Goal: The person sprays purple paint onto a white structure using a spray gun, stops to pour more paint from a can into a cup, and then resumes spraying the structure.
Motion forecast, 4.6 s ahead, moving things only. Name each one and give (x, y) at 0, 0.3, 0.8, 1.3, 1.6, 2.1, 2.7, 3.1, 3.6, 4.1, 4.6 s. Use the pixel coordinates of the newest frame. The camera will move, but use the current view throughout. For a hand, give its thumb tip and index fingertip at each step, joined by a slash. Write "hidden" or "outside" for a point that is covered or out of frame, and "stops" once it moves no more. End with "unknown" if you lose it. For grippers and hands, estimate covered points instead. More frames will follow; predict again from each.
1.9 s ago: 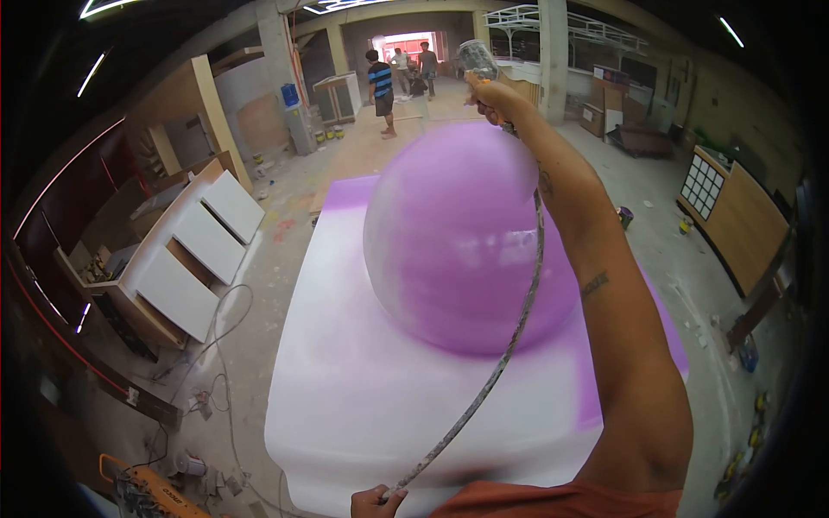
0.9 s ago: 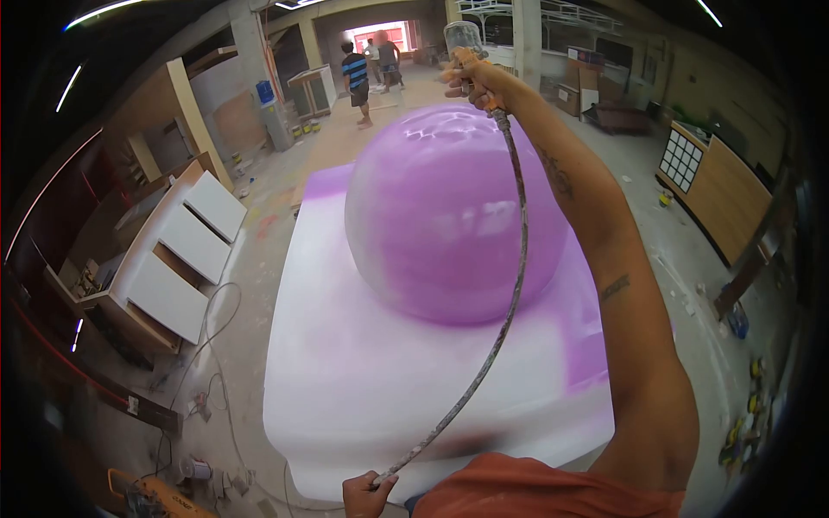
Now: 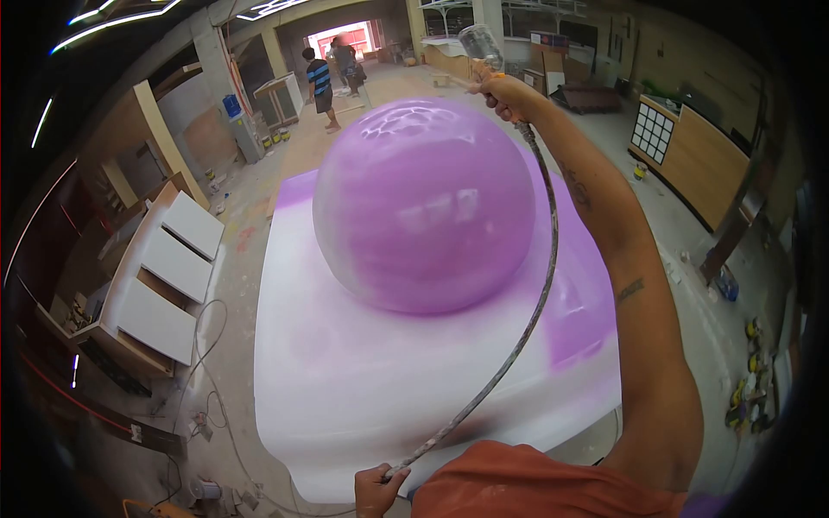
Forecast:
orange spray gun with metal cup: (486, 67) (456, 75) (524, 84) (483, 116) (547, 132) (548, 83) (503, 48) (503, 42) (512, 50) (521, 104) (527, 130)
paint-stained gray air hose: (526, 337) (531, 335) (544, 339) (544, 366) (563, 368) (617, 296) (586, 250) (587, 247) (580, 266) (568, 362) (559, 406)
left hand: (409, 469)/(395, 477) (418, 476)/(400, 490) (417, 476)/(400, 489) (413, 488)/(393, 501) (429, 483)/(411, 494) (490, 453)/(471, 466) (502, 422)/(486, 438) (501, 428)/(484, 443) (488, 439)/(470, 457) (445, 497)/(421, 508) (428, 512)/outside
right hand: (477, 88)/(483, 92) (448, 90)/(458, 98) (506, 101)/(511, 108) (478, 139)/(475, 144) (538, 162)/(540, 171) (550, 103)/(546, 113) (497, 64)/(498, 67) (499, 52)/(495, 63) (498, 65)/(503, 72) (511, 119)/(516, 126) (513, 152)/(516, 159)

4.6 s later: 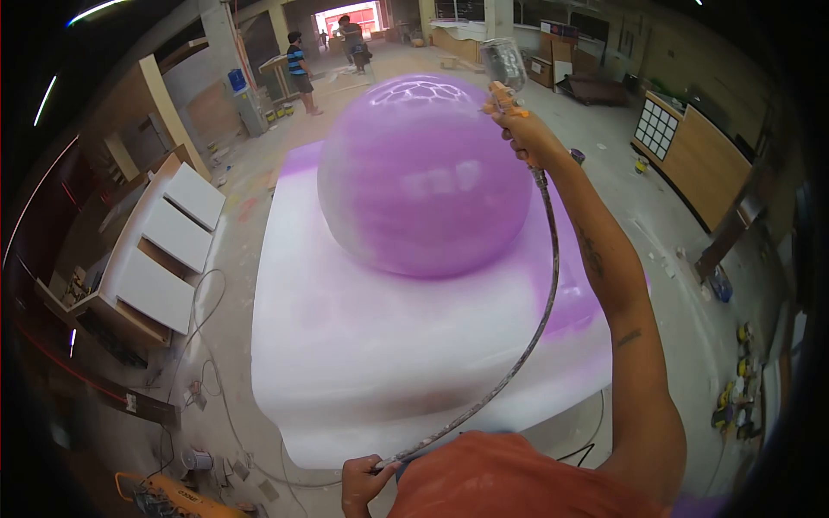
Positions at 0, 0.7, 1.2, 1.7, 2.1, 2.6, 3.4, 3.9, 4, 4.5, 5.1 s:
orange spray gun with metal cup: (505, 97) (477, 140) (551, 165) (459, 206) (554, 203) (450, 235) (518, 246) (474, 268) (506, 265) (499, 280) (528, 280)
paint-stained gray air hose: (528, 352) (492, 390) (507, 391) (453, 420) (486, 408) (436, 424) (471, 415) (446, 429) (458, 424) (461, 428) (468, 426)
left hand: (401, 463)/(379, 471) (386, 471)/(367, 478) (382, 464)/(360, 473) (353, 468)/(332, 477) (373, 463)/(350, 470) (347, 464)/(327, 474) (367, 457)/(345, 467) (356, 461)/(334, 471) (365, 458)/(343, 468) stops
right hand: (492, 116)/(495, 123) (466, 166)/(474, 175) (535, 189)/(538, 204) (443, 236)/(454, 247) (537, 227)/(537, 241) (440, 268)/(449, 282) (503, 274)/(503, 286) (462, 298)/(468, 312) (491, 292)/(493, 306) (487, 309)/(491, 322) (511, 305)/(513, 318)

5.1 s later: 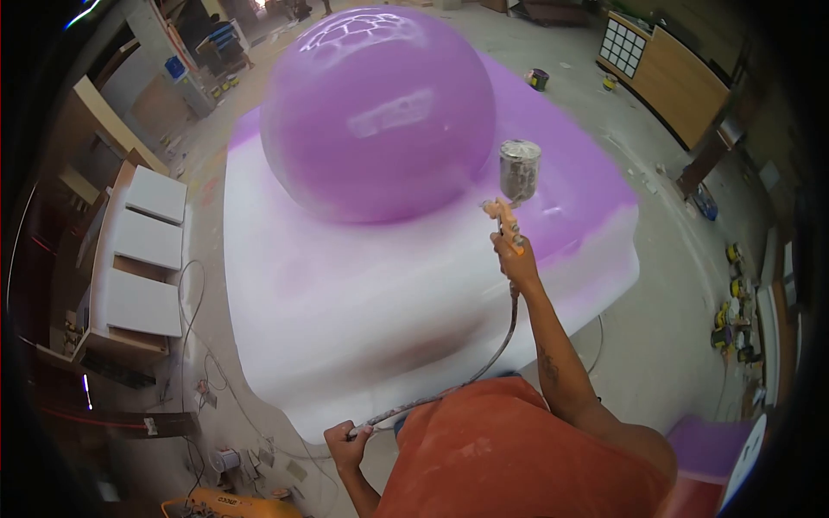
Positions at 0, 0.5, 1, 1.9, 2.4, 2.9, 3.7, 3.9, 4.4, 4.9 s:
orange spray gun with metal cup: (509, 207) (457, 241) (482, 242) (454, 244) (382, 251) (368, 255) (541, 192) (549, 186) (485, 258) (552, 337)
paint-stained gray air hose: (469, 381) (421, 406) (422, 403) (417, 408) (381, 418) (371, 418) (457, 367) (467, 367) (437, 411) (484, 414)
left hand: (370, 426)/(349, 441) (309, 434)/(307, 445) (319, 428)/(318, 440) (314, 442)/(320, 457) (302, 455)/(308, 466) (297, 448)/(302, 461) (358, 427)/(343, 441) (357, 428)/(343, 442) (330, 432)/(330, 445) (411, 463)/(407, 459)
right hand: (494, 238)/(499, 252) (448, 272)/(453, 284) (468, 268)/(471, 281) (442, 267)/(447, 282) (374, 279)/(376, 289) (361, 280)/(367, 290) (520, 211)/(516, 214) (530, 205)/(528, 216) (478, 287)/(471, 284) (535, 364)/(531, 347)

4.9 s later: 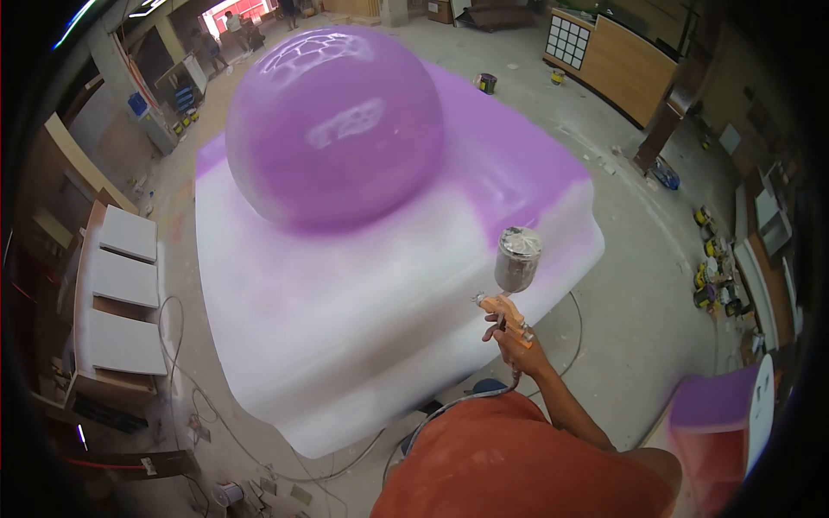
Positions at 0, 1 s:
orange spray gun with metal cup: (509, 303) (685, 306)
paint-stained gray air hose: (464, 398) (623, 359)
left hand: (404, 462)/(400, 460) (567, 387)/(558, 387)
right hand: (497, 331)/(491, 317) (684, 330)/(680, 325)

